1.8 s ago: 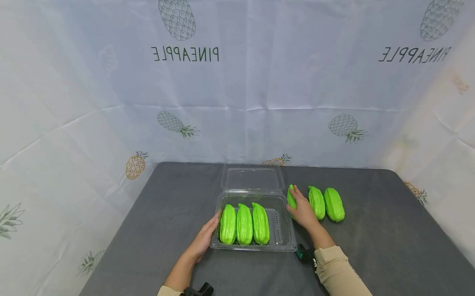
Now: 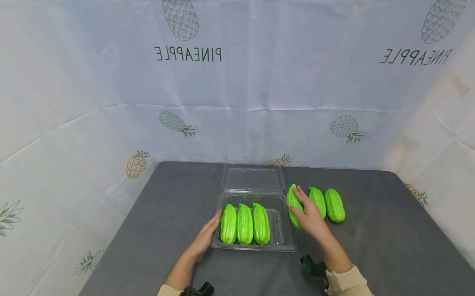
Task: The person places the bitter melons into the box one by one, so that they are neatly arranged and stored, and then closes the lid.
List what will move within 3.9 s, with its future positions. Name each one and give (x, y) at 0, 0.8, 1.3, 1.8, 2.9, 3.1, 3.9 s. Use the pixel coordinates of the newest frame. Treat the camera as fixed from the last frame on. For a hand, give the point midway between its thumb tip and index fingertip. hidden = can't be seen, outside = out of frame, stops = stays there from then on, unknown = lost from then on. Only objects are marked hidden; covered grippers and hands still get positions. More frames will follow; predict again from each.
green bitter melon: (295, 206) (278, 212) (275, 214) (275, 219) (277, 223) stops
right hand: (293, 198) (275, 205) (270, 210) (268, 215) (305, 185) (310, 186) (311, 193)

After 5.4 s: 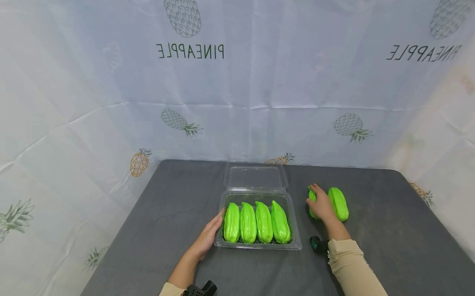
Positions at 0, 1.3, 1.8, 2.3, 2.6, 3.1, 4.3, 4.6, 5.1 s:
green bitter melon: (314, 202) (312, 199) (305, 200) (292, 201) (276, 202) (255, 206) (237, 217) stops
right hand: (311, 194) (309, 187) (304, 186) (294, 187) (278, 189) (254, 193) (235, 205) (236, 204) (251, 190)

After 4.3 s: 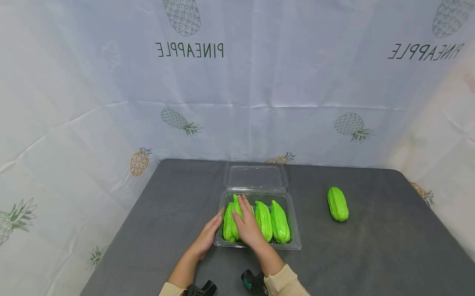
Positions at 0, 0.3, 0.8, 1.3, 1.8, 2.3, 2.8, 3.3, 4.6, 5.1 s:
green bitter melon: (338, 204) (338, 204) (338, 204) (338, 204) (338, 204) (338, 204) (338, 204) (337, 204) (334, 202) (328, 201)
right hand: (235, 205) (236, 204) (250, 190) (279, 182) (296, 181) (318, 178) (331, 185) (333, 195) (332, 193) (329, 190)

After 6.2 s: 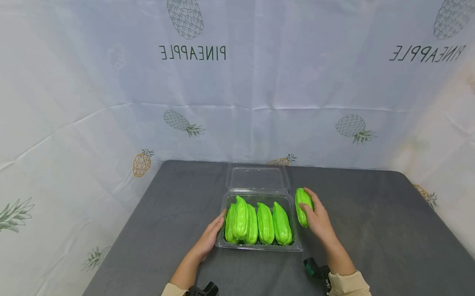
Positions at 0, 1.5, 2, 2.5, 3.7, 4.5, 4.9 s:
green bitter melon: (304, 207) (274, 217) stops
clear plastic box's hinged lid: (258, 178) (258, 178) (258, 178) (258, 178) (258, 178) (257, 160) (258, 176)
right hand: (305, 196) (272, 208) (268, 210) (294, 188) (288, 183) (291, 178) (297, 193)

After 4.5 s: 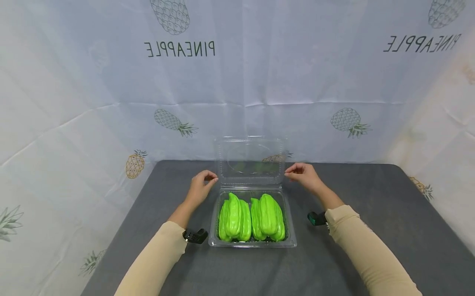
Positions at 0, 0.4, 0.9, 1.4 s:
clear plastic box's hinged lid: (251, 159) (252, 176) (253, 218) hidden
left hand: (217, 179) (212, 187) (211, 217) unknown
right hand: (286, 175) (292, 191) (293, 210) unknown

